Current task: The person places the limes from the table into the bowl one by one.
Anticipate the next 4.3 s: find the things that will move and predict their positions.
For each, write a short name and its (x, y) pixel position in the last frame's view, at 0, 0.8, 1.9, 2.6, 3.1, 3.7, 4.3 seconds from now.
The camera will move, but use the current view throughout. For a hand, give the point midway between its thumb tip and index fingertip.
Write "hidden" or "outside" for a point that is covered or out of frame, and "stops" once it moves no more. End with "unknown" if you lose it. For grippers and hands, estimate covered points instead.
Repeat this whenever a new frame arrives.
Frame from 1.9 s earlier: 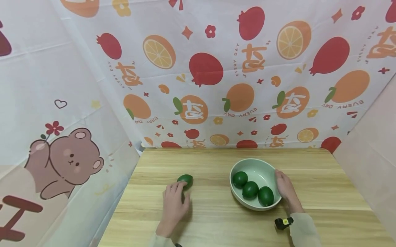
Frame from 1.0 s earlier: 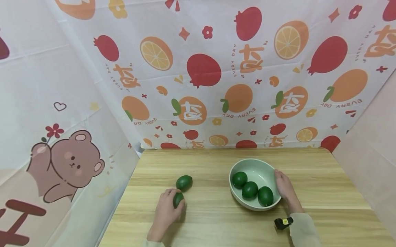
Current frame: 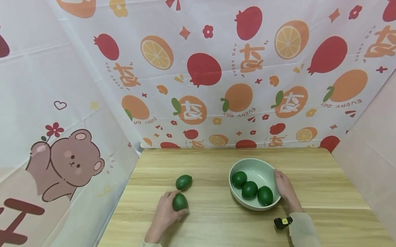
green lime: (179, 202) (183, 201) (208, 183) (226, 174) (236, 171) (244, 170) (252, 168)
left hand: (174, 202) (177, 200) (202, 183) (222, 174) (231, 171) (239, 170) (246, 168)

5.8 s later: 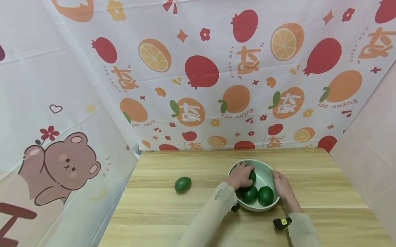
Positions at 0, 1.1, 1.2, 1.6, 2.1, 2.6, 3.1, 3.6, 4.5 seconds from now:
left hand: (244, 176) (240, 168) (237, 167) (224, 165) (209, 170) (193, 174) (181, 176) (177, 179) (178, 182)

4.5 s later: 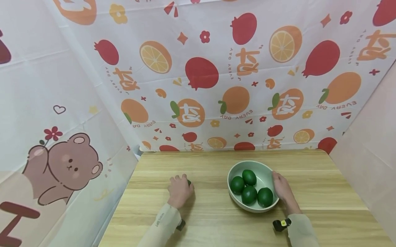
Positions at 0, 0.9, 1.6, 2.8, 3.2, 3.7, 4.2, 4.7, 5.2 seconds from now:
green lime: (187, 183) (189, 183) (191, 178) (238, 166) (248, 168) (260, 171) (265, 176) (266, 180) (268, 180)
left hand: (178, 182) (180, 184) (184, 177) (232, 165) (242, 167) (255, 170) (261, 176) (262, 181) (263, 182)

